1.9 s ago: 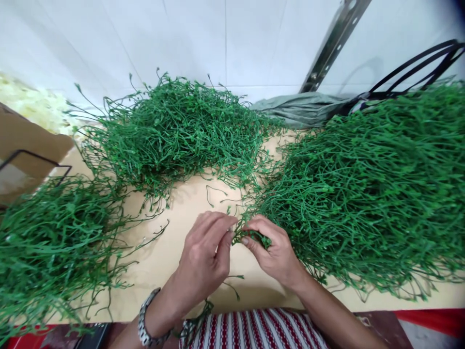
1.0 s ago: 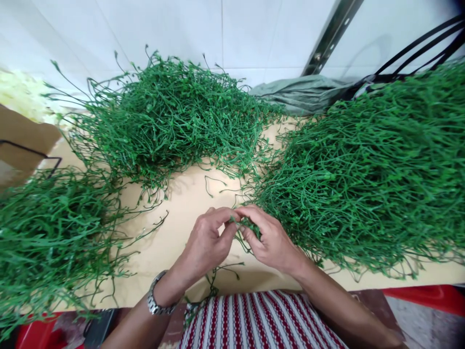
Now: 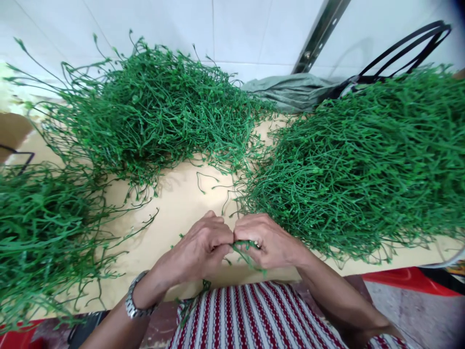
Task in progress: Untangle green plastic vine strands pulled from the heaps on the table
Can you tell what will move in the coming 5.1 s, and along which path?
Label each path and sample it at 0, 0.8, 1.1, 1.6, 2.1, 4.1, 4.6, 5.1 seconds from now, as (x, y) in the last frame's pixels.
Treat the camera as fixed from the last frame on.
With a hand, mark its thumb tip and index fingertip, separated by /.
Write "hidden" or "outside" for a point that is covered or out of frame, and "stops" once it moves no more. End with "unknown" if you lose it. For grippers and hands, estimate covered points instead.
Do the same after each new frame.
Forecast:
green plastic vine strand bunch: (236, 250) (231, 263) (231, 265) (237, 252) (231, 265) (184, 206) (202, 214) (223, 218)
left hand: (227, 243)/(221, 259) (233, 260)/(235, 272) (235, 263)/(231, 274) (223, 242)/(224, 259) (236, 261)/(234, 280) (181, 162)/(182, 166) (215, 169)/(214, 177) (223, 209)/(222, 188)
right hand: (242, 246)/(247, 254) (241, 262)/(245, 266) (242, 266)/(245, 269) (226, 251)/(239, 253) (234, 272)/(254, 268) unknown

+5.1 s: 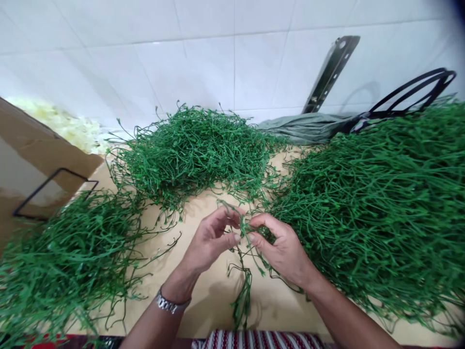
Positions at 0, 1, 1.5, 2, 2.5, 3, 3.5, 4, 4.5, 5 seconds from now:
green plastic vine strand bunch: (243, 247) (244, 254) (246, 264) (250, 279) (240, 258) (240, 257) (245, 263) (244, 263) (243, 268) (239, 256)
left hand: (244, 238)/(242, 219) (246, 240)/(248, 248) (245, 255)/(241, 267) (243, 274)/(241, 281) (246, 242)/(246, 244) (232, 235)/(238, 222) (248, 246)/(241, 247) (252, 248)/(248, 252) (243, 256)/(240, 265) (245, 250)/(237, 257)
right hand: (249, 234)/(248, 230) (251, 248)/(246, 241) (257, 255)/(265, 270) (261, 288)/(281, 293) (259, 238)/(252, 239) (250, 243)/(249, 245) (249, 247)/(249, 249) (248, 245)/(251, 252) (247, 254)/(255, 262) (258, 239)/(264, 250)

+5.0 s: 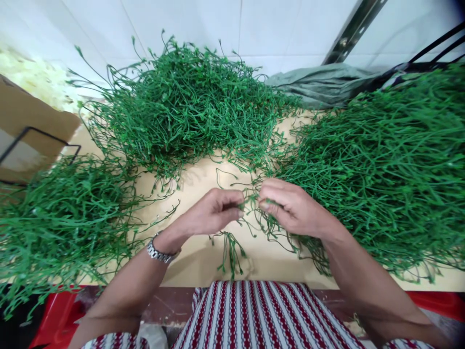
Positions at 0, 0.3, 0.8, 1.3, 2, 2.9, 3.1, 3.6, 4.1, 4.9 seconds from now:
green plastic vine strand bunch: (240, 223) (235, 217) (239, 222) (241, 225) (236, 217) (235, 204) (240, 212) (243, 226) (237, 216) (229, 219)
left hand: (246, 218)/(238, 224) (252, 197)/(240, 202) (252, 193)/(242, 198) (257, 200)/(251, 203) (240, 182)/(235, 187) (236, 162)/(228, 167) (246, 166)/(237, 170) (266, 175)/(262, 175) (229, 205)/(234, 208) (209, 200)/(214, 205)
right hand: (260, 207)/(267, 217) (250, 195)/(247, 191) (247, 205)/(250, 207) (247, 210)/(251, 211) (282, 197)/(281, 205) (247, 221)/(245, 231) (274, 194)/(271, 204) (234, 212)/(230, 214) (236, 207)/(235, 212) (254, 215)/(241, 215)

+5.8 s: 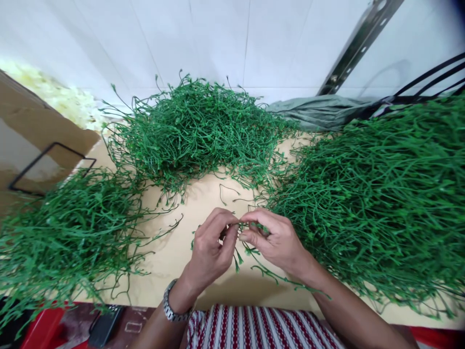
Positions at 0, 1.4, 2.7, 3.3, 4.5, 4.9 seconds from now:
green plastic vine strand bunch: (246, 244) (260, 237) (263, 241) (255, 235) (262, 243) (262, 243)
left hand: (235, 226)/(244, 226) (252, 231)/(261, 236) (252, 224)/(260, 231) (251, 235)/(263, 210) (255, 232)/(263, 232) (253, 237)/(258, 244)
right hand: (240, 231)/(240, 225) (272, 238)/(270, 242) (294, 238)/(289, 248) (261, 234)/(252, 226) (257, 234)/(257, 231) (266, 241)/(266, 244)

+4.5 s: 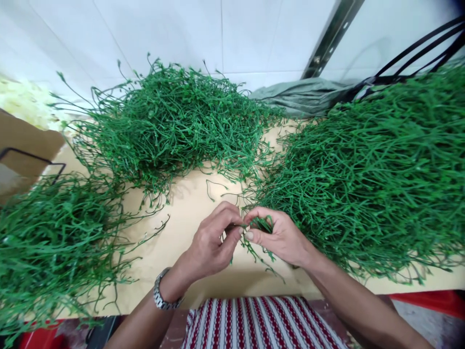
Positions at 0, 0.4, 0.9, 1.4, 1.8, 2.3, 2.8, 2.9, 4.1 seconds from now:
green plastic vine strand bunch: (248, 240) (249, 240) (252, 245) (251, 244) (241, 249) (244, 241) (244, 242) (245, 242) (227, 254)
left hand: (241, 230)/(248, 230) (240, 235)/(245, 241) (240, 242)/(245, 250) (240, 239)/(238, 252) (234, 247)/(229, 261) (235, 228)/(242, 224) (245, 230)/(244, 210) (242, 231)/(248, 211) (231, 235)/(229, 248)
right hand: (244, 232)/(244, 228) (253, 236)/(253, 240) (267, 242)/(251, 244) (268, 243)/(256, 249) (278, 245)/(268, 253) (247, 228)/(243, 224) (244, 229)/(244, 228) (245, 229)/(246, 230) (267, 241)/(266, 253)

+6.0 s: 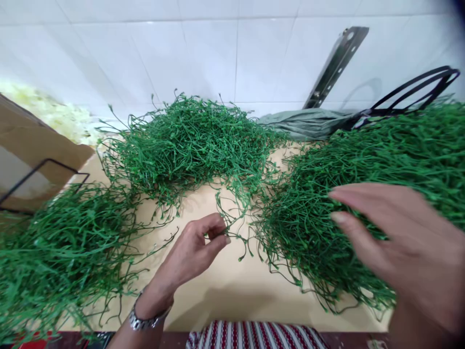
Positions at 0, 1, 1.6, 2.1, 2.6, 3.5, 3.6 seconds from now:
green plastic vine strand bunch: (234, 231) (235, 259) (236, 253) (238, 275) (239, 250) (240, 257) (238, 257)
left hand: (227, 238)/(221, 243) (231, 256)/(236, 267) (239, 251)/(247, 252) (239, 264)/(238, 274) (244, 244)/(248, 245) (238, 248)/(246, 254) (237, 246)/(248, 247)
right hand: (315, 222)/(310, 203) (243, 260)/(237, 254) (250, 247)/(245, 251) (262, 252)/(257, 263) (247, 247)/(244, 239) (269, 249)/(268, 258) (270, 239)/(265, 246)

